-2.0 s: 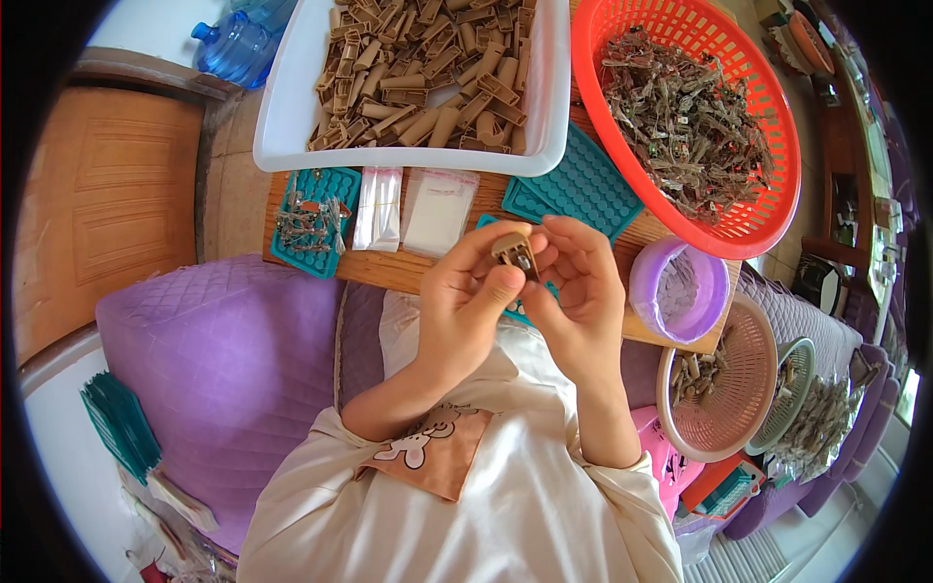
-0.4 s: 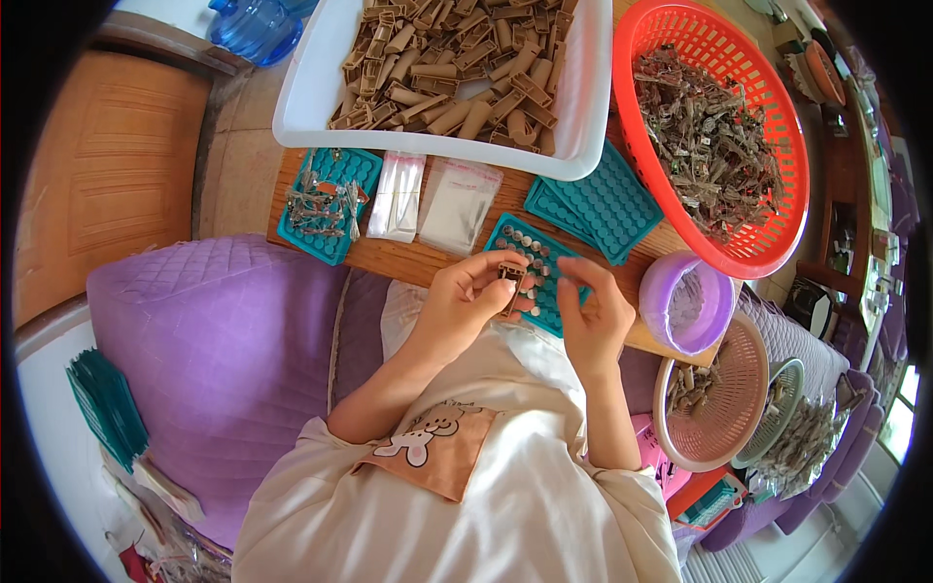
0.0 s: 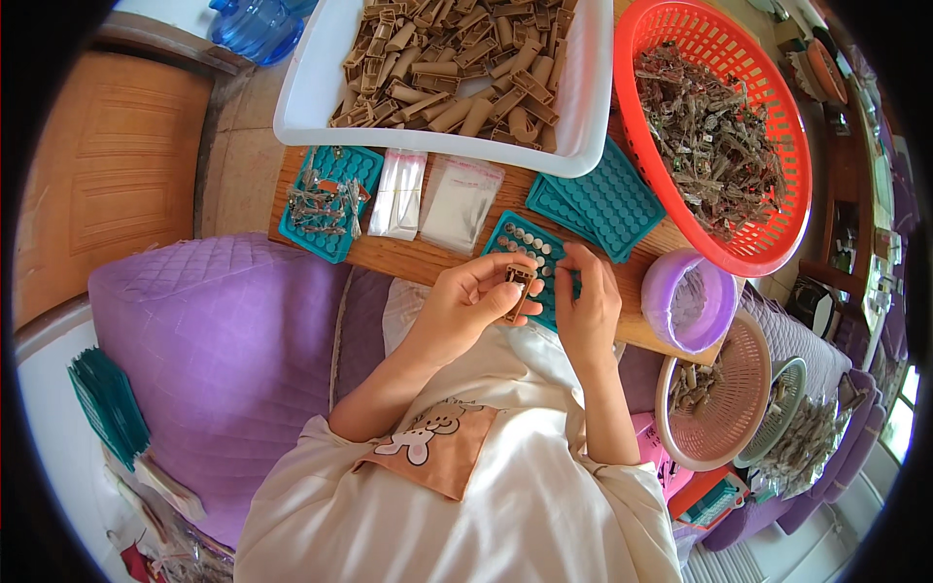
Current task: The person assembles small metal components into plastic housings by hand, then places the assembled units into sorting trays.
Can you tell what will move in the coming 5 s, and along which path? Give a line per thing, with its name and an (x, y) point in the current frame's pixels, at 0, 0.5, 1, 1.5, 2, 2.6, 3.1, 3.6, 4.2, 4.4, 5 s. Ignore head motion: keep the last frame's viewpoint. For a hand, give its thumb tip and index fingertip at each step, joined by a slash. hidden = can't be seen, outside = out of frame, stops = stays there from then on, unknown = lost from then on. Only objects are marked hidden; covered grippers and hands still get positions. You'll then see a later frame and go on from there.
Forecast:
brown plastic housing half with metal insert: (516, 291) (518, 296) (490, 293) (510, 296) (531, 302) (483, 272) (449, 223) (522, 225) (566, 245) (570, 258) (508, 227)
brown plastic housing cover half: hidden hidden hidden hidden hidden hidden (542, 78) (556, 230) (576, 254) (569, 271) (515, 227)
silver button cell: hidden (558, 289) (492, 286) hidden hidden hidden hidden hidden hidden hidden hidden
silver button cell: hidden hidden hidden (551, 280) (536, 301) hidden hidden hidden hidden hidden hidden
left hand: (519, 286)/(530, 264) (520, 293)/(533, 269) (491, 282)/(506, 265) (512, 291)/(523, 266) (536, 320)/(546, 288) (480, 257)/(499, 242) (434, 214)/(454, 180) (527, 246)/(528, 184) (581, 275)/(580, 225) (580, 281)/(584, 243) (472, 203)/(530, 204)
right hand: (563, 270)/(568, 254) (561, 296)/(575, 285) (560, 262)/(565, 243) (555, 283)/(569, 266) (551, 311)/(558, 288) (529, 95)/(511, 82) (560, 103)/(546, 69) (550, 262)/(563, 220) (548, 275)/(570, 243) (525, 287)/(542, 248) (662, 307)/(673, 286)

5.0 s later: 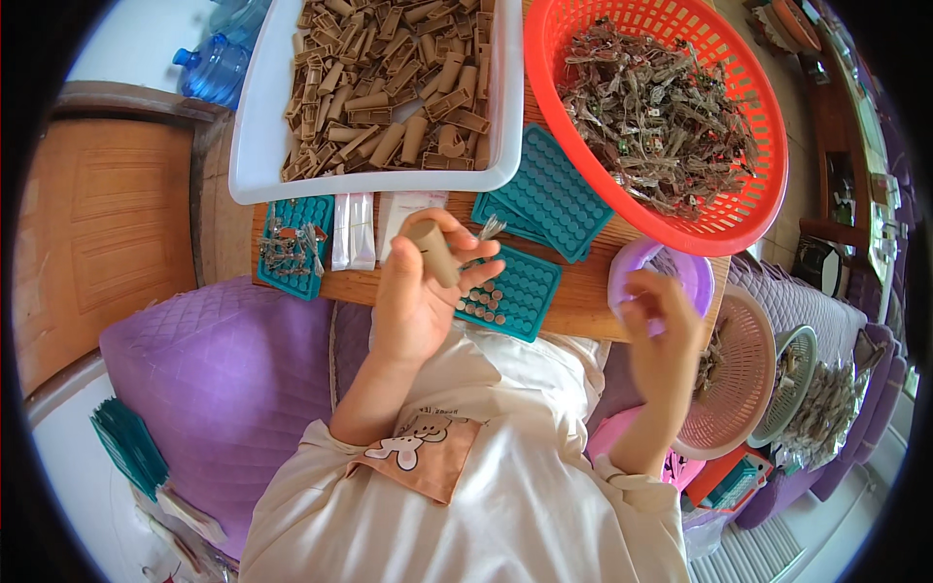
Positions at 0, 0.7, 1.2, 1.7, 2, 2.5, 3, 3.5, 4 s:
brown plastic housing half with metal insert: (433, 254) (513, 281) (540, 304) (542, 307) (543, 320) (575, 333) hidden hidden hidden
brown plastic housing cover half: (440, 252) (521, 280) (547, 304) (548, 308) (549, 321) (581, 334) hidden hidden hidden
small clear plastic tab: hidden (667, 279) (557, 281) (557, 287) hidden hidden hidden hidden hidden
left hand: (391, 238)/(455, 226) (493, 264)/(528, 250) (517, 273)/(563, 282) (525, 277)/(563, 287) (530, 291)/(561, 300) (573, 302)/(596, 311) (465, 108)/(466, 80) (454, 120)/(462, 105) (453, 116)/(457, 93)
right hand: (623, 305)/(632, 281) (682, 285)/(679, 282) (574, 278)/(574, 272) (569, 287)/(572, 282) (566, 302)/(569, 298) (600, 318)/(606, 317) (760, 366)/(762, 362) (666, 131)/(684, 122) (763, 109)/(763, 93)

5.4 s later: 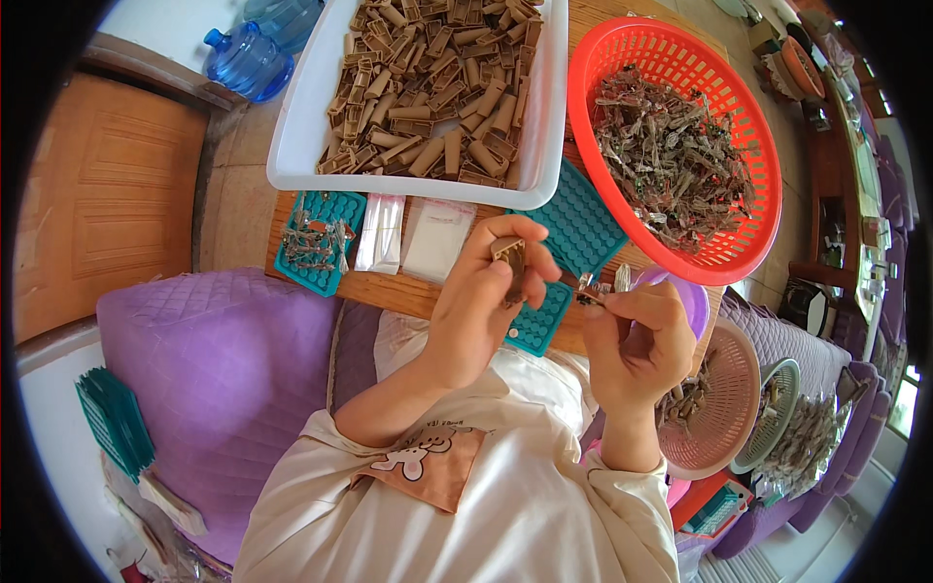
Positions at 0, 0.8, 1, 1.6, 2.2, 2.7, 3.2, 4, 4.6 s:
brown plastic housing half: (509, 270) (544, 301) (532, 275) (516, 267) (524, 271) (458, 287) (487, 322) (471, 329) (488, 341)
metal LED component with clear strip: (588, 291) (562, 305) (538, 283) (515, 265) (526, 278) (458, 283) (488, 317) (472, 323) (489, 337)
left hand: (520, 271)/(531, 222) (550, 333)/(565, 265) (546, 311)/(555, 238) (501, 263)/(505, 213) (525, 285)/(529, 242) (452, 280)/(461, 249) (485, 323)/(493, 290) (473, 321)/(487, 307) (486, 341)/(497, 317)
right hand: (594, 302)/(611, 305) (565, 322)/(584, 320) (552, 311)/(556, 301) (543, 301)/(561, 256) (528, 279)/(534, 233) (522, 338)/(528, 312) (519, 327)/(530, 314) (531, 309)/(534, 292) (507, 336)/(520, 328)

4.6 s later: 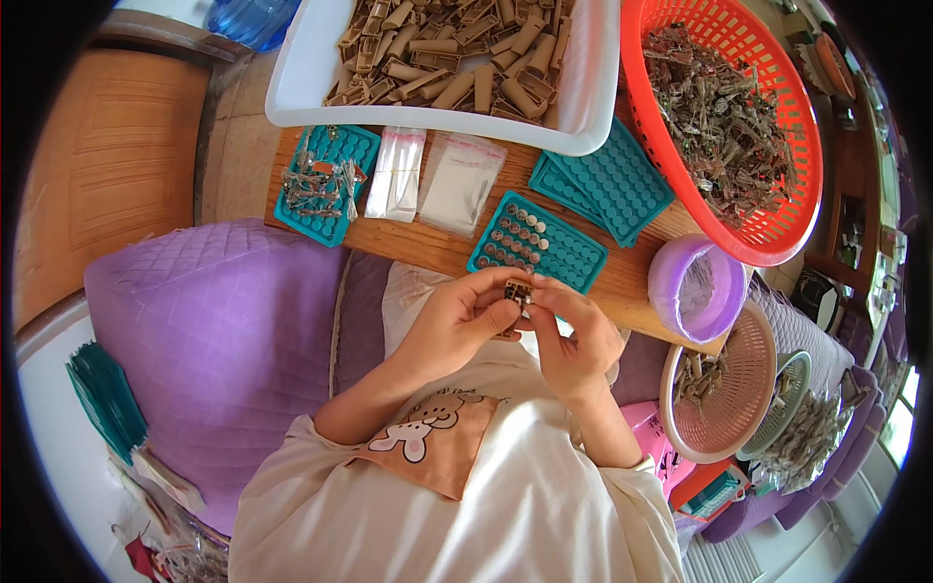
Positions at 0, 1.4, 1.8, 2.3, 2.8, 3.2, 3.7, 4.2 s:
brown plastic housing half: (516, 303) (540, 306) (535, 310) (549, 305) (551, 312) (539, 301) (550, 310) (499, 272)
metal LED component with clear strip: (518, 299) (540, 306) (535, 310) (549, 305) (551, 313) (539, 303) (550, 312) (500, 264)
left hand: (515, 303)/(527, 276) (537, 317)/(549, 290) (533, 320)/(547, 295) (546, 318)/(561, 289) (543, 328)/(560, 292) (531, 320)/(542, 283) (538, 328)/(551, 293) (506, 270)/(524, 246)
right hand: (538, 299)/(555, 291) (552, 310)/(570, 310) (550, 315)/(561, 312) (564, 315)/(581, 317) (562, 317)/(586, 324) (550, 307)/(566, 305) (559, 314)/(565, 277) (521, 242)/(502, 194)

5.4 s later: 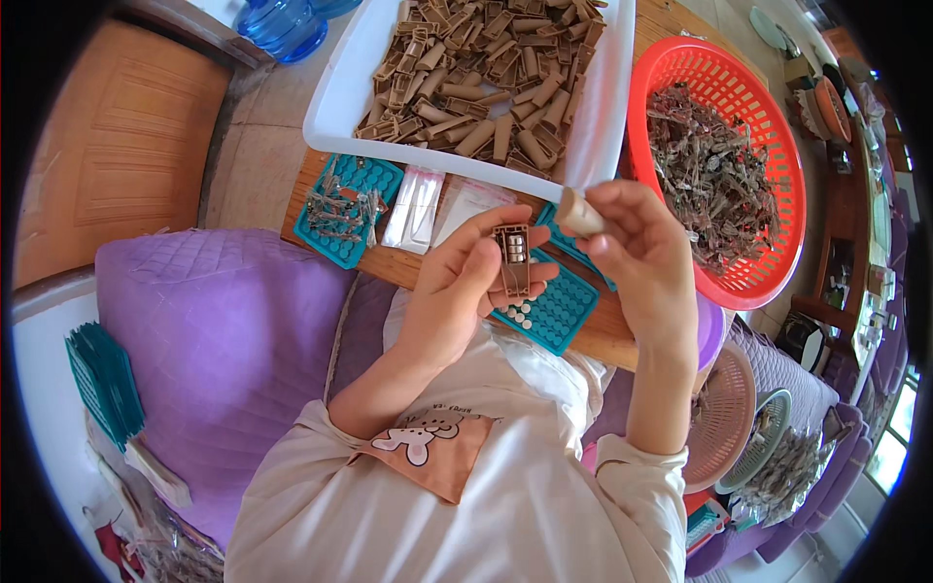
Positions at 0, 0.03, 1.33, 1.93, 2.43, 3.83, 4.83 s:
brown plastic housing half: (513, 259) (517, 260) (588, 292) (556, 279) (552, 273) (589, 323) (659, 335)
brown plastic housing cover half: (577, 216) (586, 223) (586, 305) (564, 278) (558, 275) (596, 326) (661, 343)
left hand: (507, 251)/(525, 217) (504, 246)/(528, 216) (595, 317)/(601, 274) (530, 252)/(575, 254) (521, 238)/(581, 253) (581, 289)/(612, 302) (597, 391)/(618, 369)
right hand: (583, 228)/(586, 192) (589, 241)/(593, 204) (549, 315)/(560, 288) (549, 316)/(566, 284) (676, 318)/(680, 311) (627, 304)/(633, 299) (691, 362)/(636, 324)

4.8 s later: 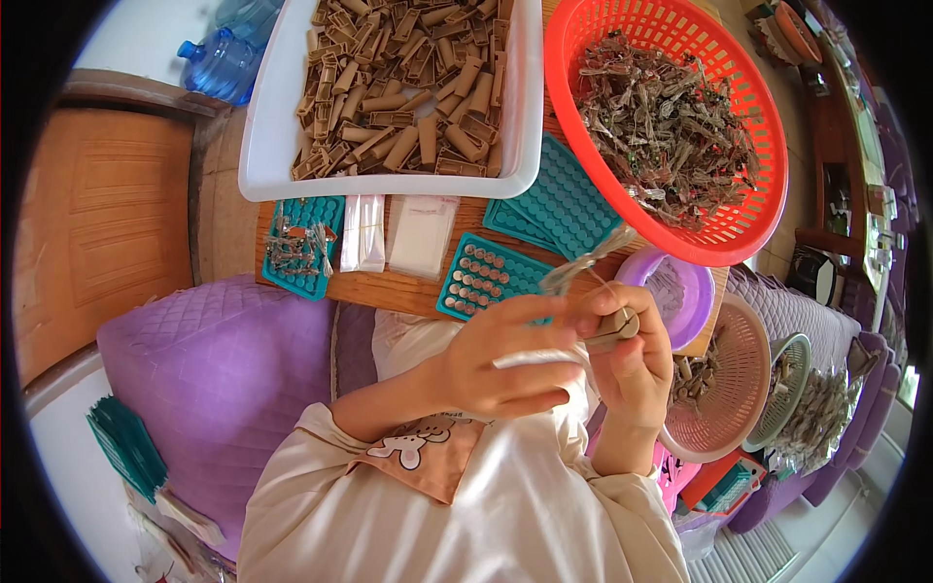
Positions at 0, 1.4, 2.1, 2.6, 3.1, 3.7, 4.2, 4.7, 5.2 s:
brown plastic housing half: hidden hidden (475, 120) (503, 153) (465, 114) (460, 118) (580, 222) (500, 285) (461, 297)
metal LED component with clear strip: hidden hidden hidden (811, 136) (797, 103) (756, 174) (682, 190) (540, 269) (510, 286)
left hand: (564, 386)/(576, 363) (451, 62)/(473, 52) (498, 85)/(533, 84) (534, 152)/(542, 140) (478, 107)/(490, 103) (484, 111)/(495, 106) (633, 263)/(612, 192) (542, 277)/(549, 234) (514, 300)/(515, 254)
right hand: (650, 349)/(588, 311) (727, 188)/(727, 165) (715, 128)/(711, 129) (867, 151)/(863, 141) (856, 131)/(846, 112) (762, 146)/(759, 155) (693, 170)/(684, 165) (556, 376)/(556, 341) (529, 311)/(527, 274)

